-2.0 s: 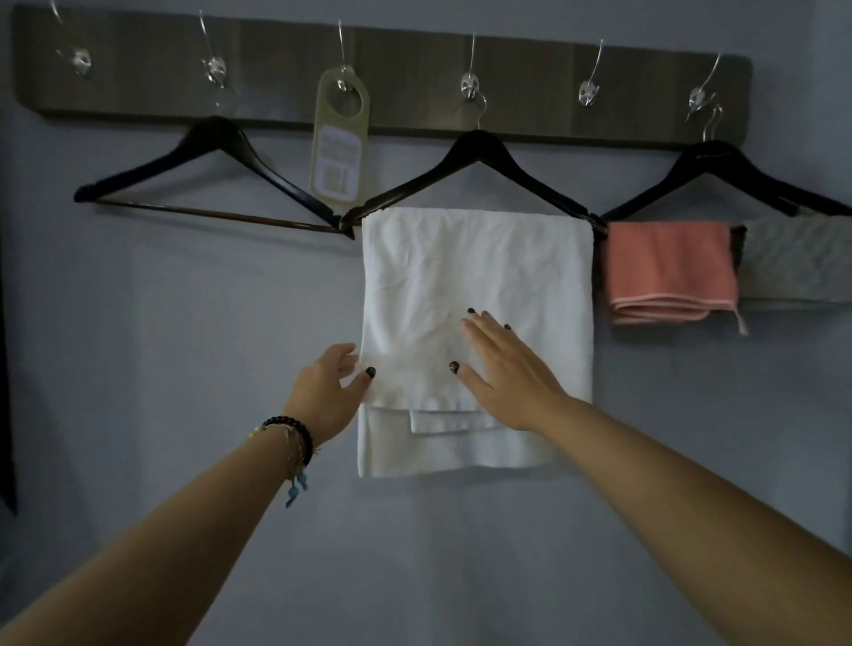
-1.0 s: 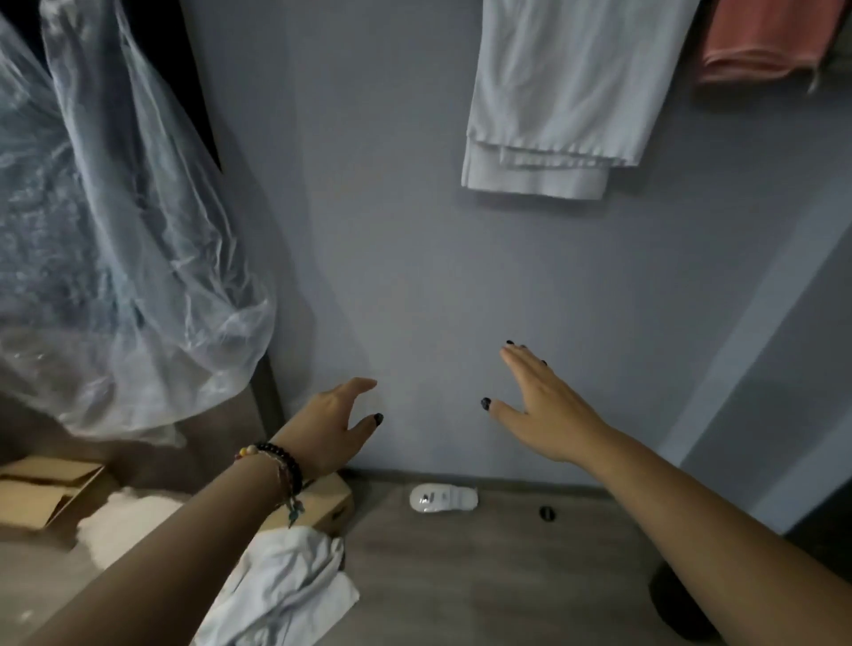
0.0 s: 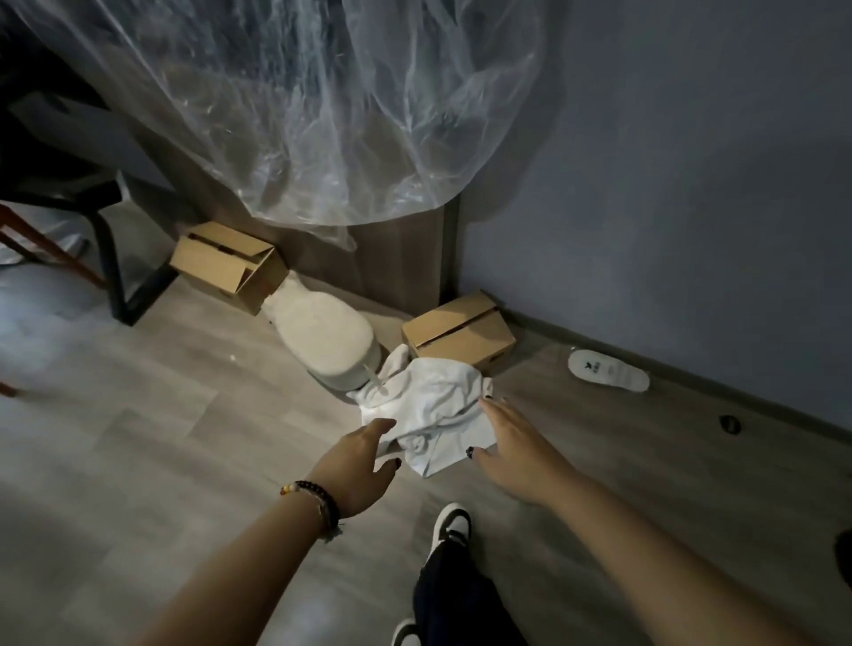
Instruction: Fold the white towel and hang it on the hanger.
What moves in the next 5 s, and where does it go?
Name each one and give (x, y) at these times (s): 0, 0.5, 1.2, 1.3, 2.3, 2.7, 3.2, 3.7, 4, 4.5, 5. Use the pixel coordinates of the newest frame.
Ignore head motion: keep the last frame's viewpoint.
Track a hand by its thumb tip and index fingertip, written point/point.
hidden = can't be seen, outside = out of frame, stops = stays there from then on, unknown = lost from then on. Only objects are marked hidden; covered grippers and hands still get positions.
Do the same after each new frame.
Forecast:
white hotel towel with gold lettering: (429, 410) (429, 410) (422, 417) (423, 413) (429, 358) (435, 328) (543, 229) (793, 306) outside outside outside
left hand: (399, 454)/(392, 414) (400, 409)/(388, 380) (417, 380)/(402, 360) (422, 374)/(414, 357) (429, 294)/(435, 297) (408, 189)/(408, 166) (457, 198)/(448, 230) (841, 217)/outside outside unknown
right hand: (469, 441)/(480, 390) (450, 399)/(461, 380) (429, 364)/(438, 346) (429, 364)/(437, 345) (418, 336)/(437, 278) (447, 238)/(443, 216) outside outside outside unknown

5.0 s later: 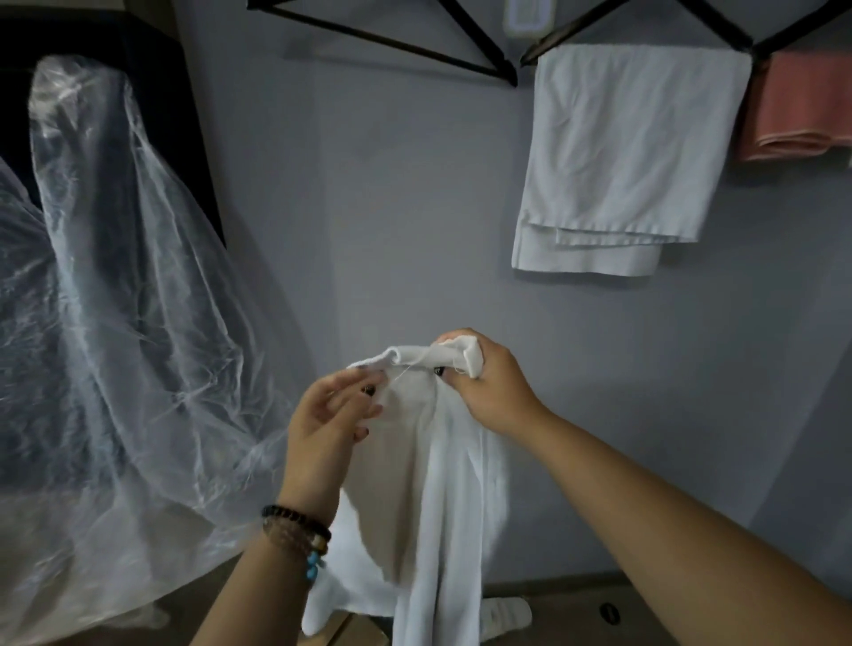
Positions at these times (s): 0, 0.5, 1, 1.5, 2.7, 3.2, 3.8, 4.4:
white hotel towel with gold lettering: (419, 493) (454, 418) (479, 492) (486, 545) (464, 617) (479, 594) (504, 567) (466, 585)
left hand: (370, 395)/(365, 377) (364, 483)/(357, 494) (414, 415)/(421, 447) (432, 444)/(439, 455) (453, 546)/(448, 526) (452, 486)/(466, 463) (416, 406)/(444, 408) (414, 449)/(425, 414)
right hand: (443, 371)/(435, 350) (498, 251)/(498, 233) (517, 359)/(521, 356) (520, 416)/(523, 422) (495, 583)/(467, 522) (488, 519)/(500, 471) (450, 420)/(467, 440) (421, 410)/(425, 427)

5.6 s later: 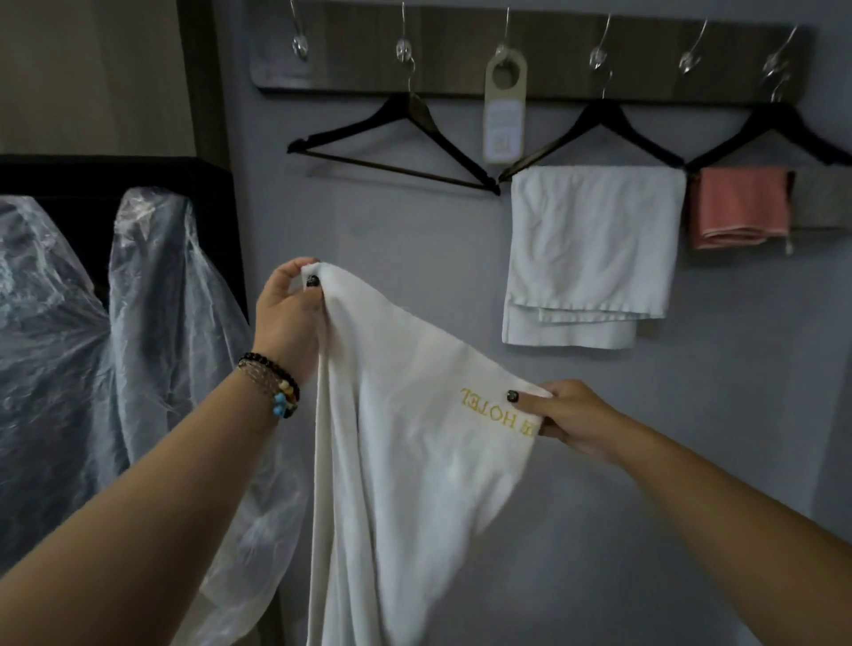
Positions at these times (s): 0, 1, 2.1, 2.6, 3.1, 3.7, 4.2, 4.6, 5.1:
white hotel towel with gold lettering: (399, 446) (508, 409) (425, 604) (446, 626) (492, 562) outside outside (457, 559) (508, 551)
left hand: (321, 301)/(323, 268) (351, 263)/(357, 248) (361, 520)/(364, 522) (413, 530)/(409, 533) (408, 591)/outside (411, 557)/(397, 572) (427, 572)/(393, 573) (443, 598)/(426, 627) (390, 578)/(368, 629)
right hand: (507, 402)/(506, 414) (558, 259)/(548, 243) (399, 464)/(407, 456) (417, 477)/(451, 495) (465, 373)/(476, 376) (435, 579)/(448, 543) (439, 567)/(469, 559) (454, 446)/(469, 441) (565, 411)/(589, 414)

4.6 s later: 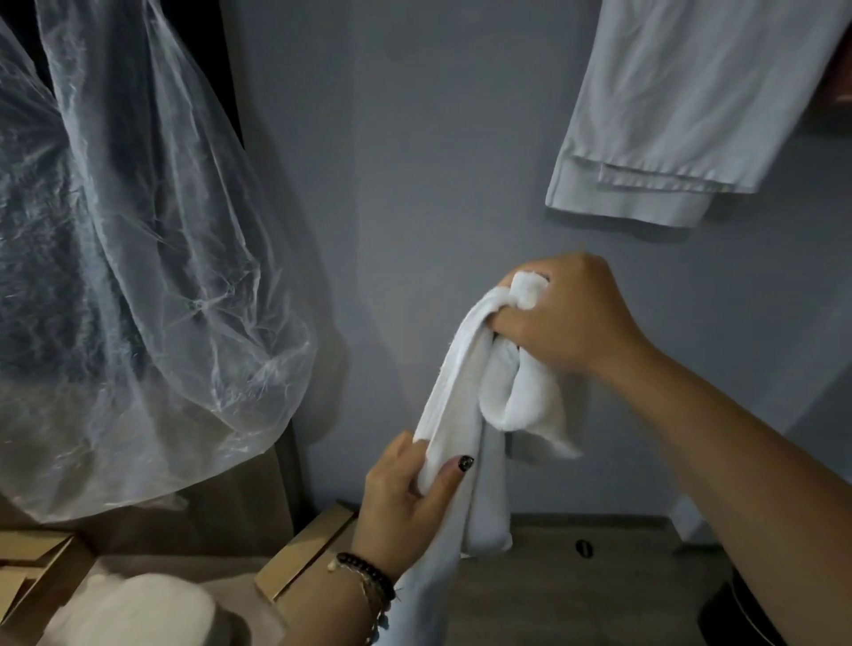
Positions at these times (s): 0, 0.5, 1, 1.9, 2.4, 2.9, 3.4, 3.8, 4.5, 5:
white hotel towel with gold lettering: (482, 426) (534, 423) (502, 563) (551, 516) (595, 485) (523, 460) (531, 453) (536, 487) (558, 460) (551, 452)
left hand: (460, 458)/(438, 480) (403, 432)/(379, 474) (502, 426)/(476, 448) (491, 572)/(474, 577) (476, 620)/(457, 585) (459, 528)/(444, 527) (500, 405)/(486, 395) (512, 432)/(496, 452) (464, 502)/(433, 514) (455, 492)/(429, 515)
right hand: (498, 308)/(512, 305) (630, 284)/(662, 291) (483, 502)/(458, 430) (582, 391)/(602, 398) (624, 399)/(642, 394) (536, 332)/(547, 325) (504, 323)/(507, 310) (526, 366)/(538, 346) (587, 334)/(593, 317) (581, 327)/(597, 320)

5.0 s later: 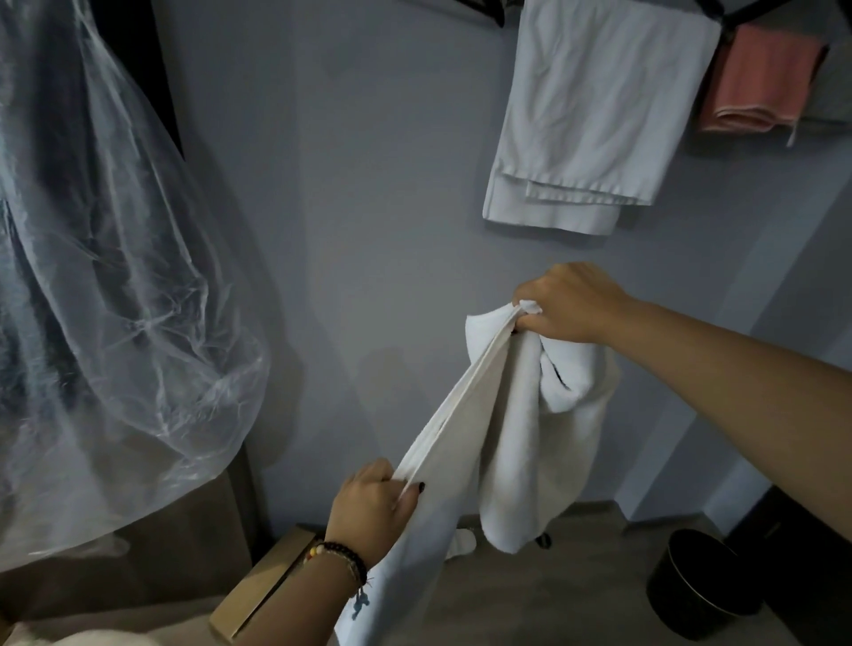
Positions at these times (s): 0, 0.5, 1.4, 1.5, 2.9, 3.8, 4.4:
white hotel towel with gold lettering: (499, 433) (496, 483) (415, 619) (423, 594) (459, 471) (477, 470) (408, 582)
left hand: (416, 482)/(393, 508) (383, 450)/(376, 484) (386, 549)/(358, 542) (387, 539)/(355, 535) (400, 497)/(378, 488) (373, 437)/(361, 473) (434, 454)/(420, 469)
right hand: (516, 320)/(529, 313) (507, 407)/(515, 385) (397, 531)/(402, 523) (400, 509)/(407, 495) (456, 335)/(464, 336) (542, 345)/(556, 349) (416, 510)/(415, 459)

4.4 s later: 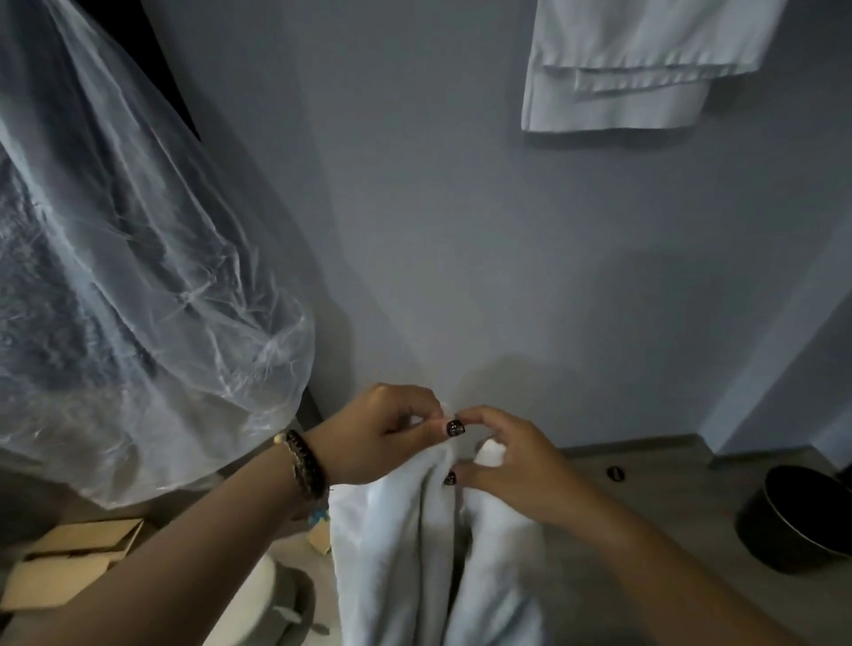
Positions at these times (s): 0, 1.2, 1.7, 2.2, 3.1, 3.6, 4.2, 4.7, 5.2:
white hotel towel with gold lettering: (437, 553) (491, 511) (466, 534) (480, 537) (542, 526) (572, 499) (538, 528) (498, 488) (460, 523)
left hand: (456, 422)/(442, 439) (360, 500)/(385, 492) (343, 552)/(335, 547) (369, 608)/(378, 584) (454, 538)/(454, 533) (480, 471)/(477, 481) (387, 396)/(363, 421) (477, 368)/(422, 396) (456, 367)/(450, 419)
right hand: (449, 474)/(445, 421) (497, 393)/(505, 401) (480, 417)/(491, 425) (471, 421)/(484, 429) (549, 403)/(558, 409) (596, 370)/(610, 377) (675, 378)/(677, 384) (515, 425)/(518, 412) (449, 432)/(459, 412)

